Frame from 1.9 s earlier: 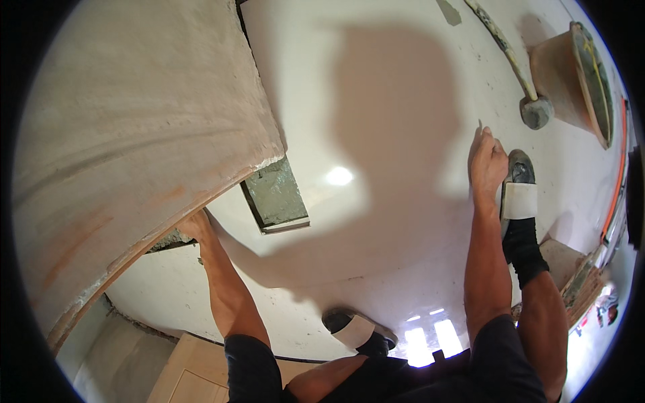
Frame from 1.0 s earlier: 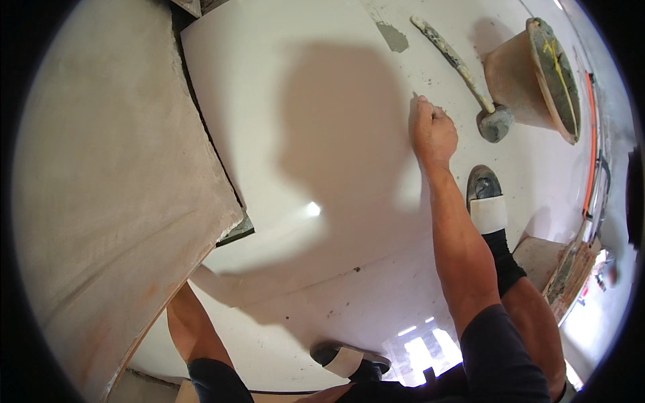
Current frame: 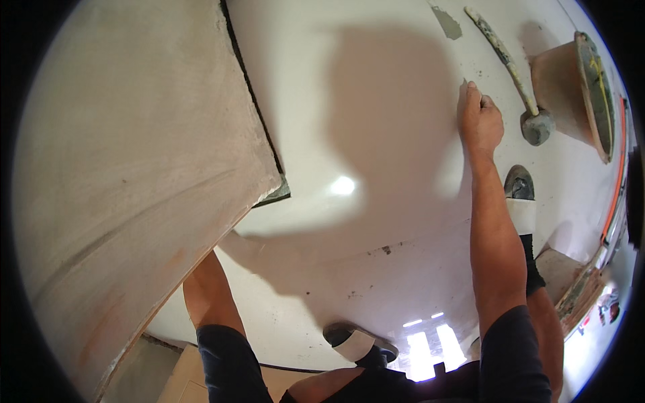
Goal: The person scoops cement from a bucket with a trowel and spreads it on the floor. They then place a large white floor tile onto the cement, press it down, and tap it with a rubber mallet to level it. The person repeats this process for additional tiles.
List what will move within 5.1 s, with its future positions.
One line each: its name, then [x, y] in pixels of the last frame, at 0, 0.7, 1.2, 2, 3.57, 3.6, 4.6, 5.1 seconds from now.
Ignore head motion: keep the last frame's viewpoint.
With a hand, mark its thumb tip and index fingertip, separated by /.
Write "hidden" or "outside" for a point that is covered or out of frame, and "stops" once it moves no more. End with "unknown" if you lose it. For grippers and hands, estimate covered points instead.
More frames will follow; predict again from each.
large white notched floor tile: [361, 111] [353, 115] [348, 104] [352, 104] [355, 112] [355, 113] [364, 113] [353, 106]
left hand: [172, 204]/[168, 207] [182, 222]/[180, 223] [335, 82]/[272, 45] [228, 256]/[227, 250] [192, 215]/[194, 222] [191, 214]/[193, 221] [184, 200]/[191, 211] [170, 272]/[169, 276]
right hand: [470, 84]/[472, 100] [468, 86]/[469, 99] [463, 87]/[464, 100] [462, 85]/[461, 101] [462, 89]/[464, 105] [462, 89]/[464, 104] [465, 82]/[469, 101] [447, 86]/[457, 101]

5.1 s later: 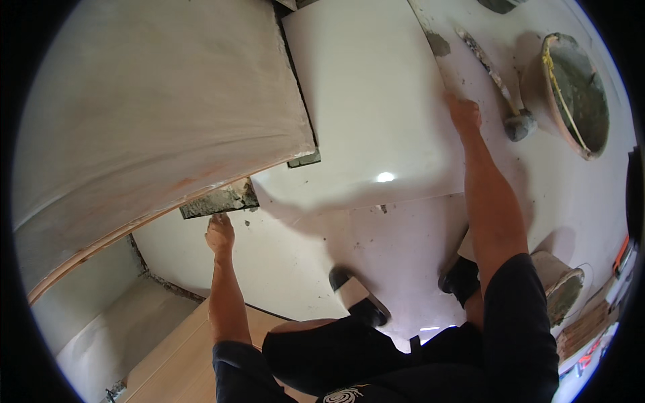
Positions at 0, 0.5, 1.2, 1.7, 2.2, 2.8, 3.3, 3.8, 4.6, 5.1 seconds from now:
large white notched floor tile: [375, 106] [370, 102] [372, 101] [369, 92] [370, 89] [371, 93] [373, 104] [385, 101] [374, 95] [373, 94]
left hand: [224, 210]/[221, 215] [250, 183]/[249, 187] [251, 184]/[250, 190] [249, 190]/[249, 197] [247, 189]/[248, 197] [246, 181]/[247, 191] [239, 172]/[243, 183] [233, 168]/[243, 178] unknown
right hand: [447, 93]/[461, 105] [454, 94]/[462, 108] [454, 91]/[457, 107] [453, 83]/[456, 96] [452, 78]/[455, 92] [447, 84]/[456, 95] [439, 84]/[454, 95] [441, 74]/[451, 95] [434, 78]/[454, 93] [435, 84]/[451, 93]

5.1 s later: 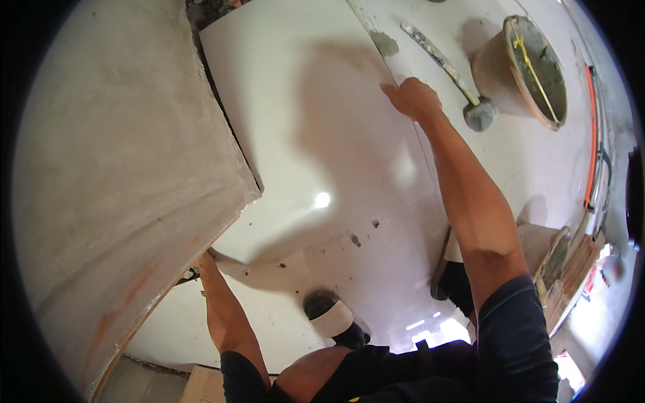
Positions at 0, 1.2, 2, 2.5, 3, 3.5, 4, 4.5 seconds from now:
large white notched floor tile: [314, 113] [306, 136] [303, 126] [317, 117] [309, 120] [304, 117] [340, 125] [340, 135]
right hand: [386, 88]/[402, 95] [423, 187]/[438, 171] [424, 171]/[435, 164] [428, 166]/[431, 172] [426, 167]/[436, 165] [428, 164]/[444, 160] [439, 157]/[452, 146] [366, 197]/[373, 189]

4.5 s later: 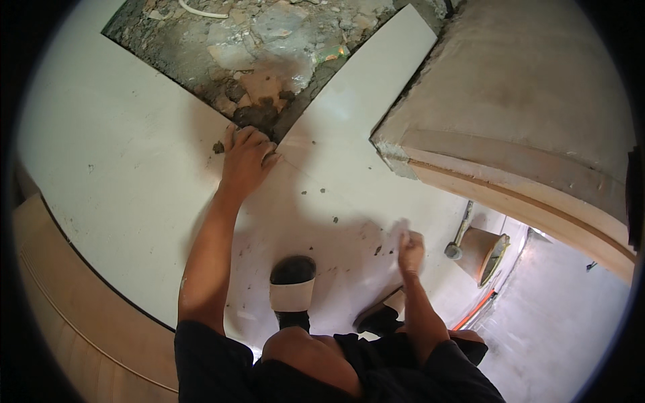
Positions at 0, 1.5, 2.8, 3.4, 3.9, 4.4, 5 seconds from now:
left hand: [277, 158]/[271, 150] [278, 158]/[269, 149] [267, 146]/[257, 132] [266, 150]/[251, 125] [238, 171]/[224, 143] [249, 179]/[236, 155] [273, 165]/[262, 152]
right hand: [399, 233]/[402, 233] [314, 103]/[319, 89] [370, 256]/[366, 236] [439, 271]/[441, 265] [410, 250]/[415, 248] [407, 248]/[408, 245] [438, 263]/[442, 258]

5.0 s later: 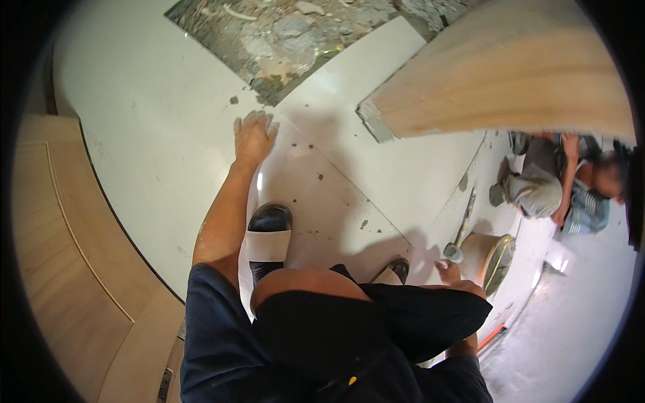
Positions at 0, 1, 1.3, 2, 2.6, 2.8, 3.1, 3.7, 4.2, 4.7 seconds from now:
left hand: [275, 126]/[269, 116] [288, 112]/[282, 110] [286, 111]/[277, 110] [277, 109]/[268, 94] [236, 86]/[231, 68] [239, 138]/[234, 121] [280, 172]/[279, 151] [319, 178]/[307, 148] [312, 165]/[303, 144] [270, 115]/[256, 97]
right hand: [436, 263]/[440, 261] [436, 289]/[439, 293] [421, 296]/[426, 297] [412, 260]/[418, 256] [401, 247]/[413, 243] [402, 244]/[413, 243] [403, 244]/[413, 244] [406, 245]/[415, 244] [407, 246]/[416, 244] [400, 244]/[408, 242]

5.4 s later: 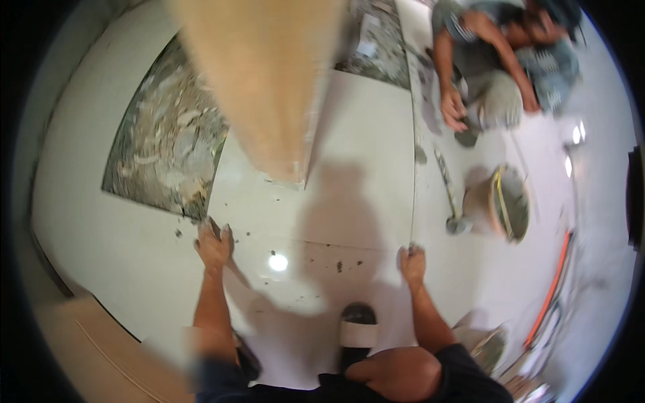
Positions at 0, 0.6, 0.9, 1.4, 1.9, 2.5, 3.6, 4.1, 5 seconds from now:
left hand: [227, 228]/[207, 220] [237, 228]/[214, 217] [237, 227]/[209, 216] [237, 227]/[214, 218] [239, 227]/[214, 220] [238, 228]/[214, 218] [217, 208]/[210, 213] [212, 198]/[214, 213] [214, 198]/[214, 214]
right hand: [403, 248]/[410, 248] [416, 239]/[424, 239] [418, 241]/[426, 243] [419, 238]/[425, 248] [425, 232]/[432, 248] [428, 227]/[435, 244] [430, 226]/[426, 241] [432, 222]/[425, 241] [428, 228]/[430, 242]

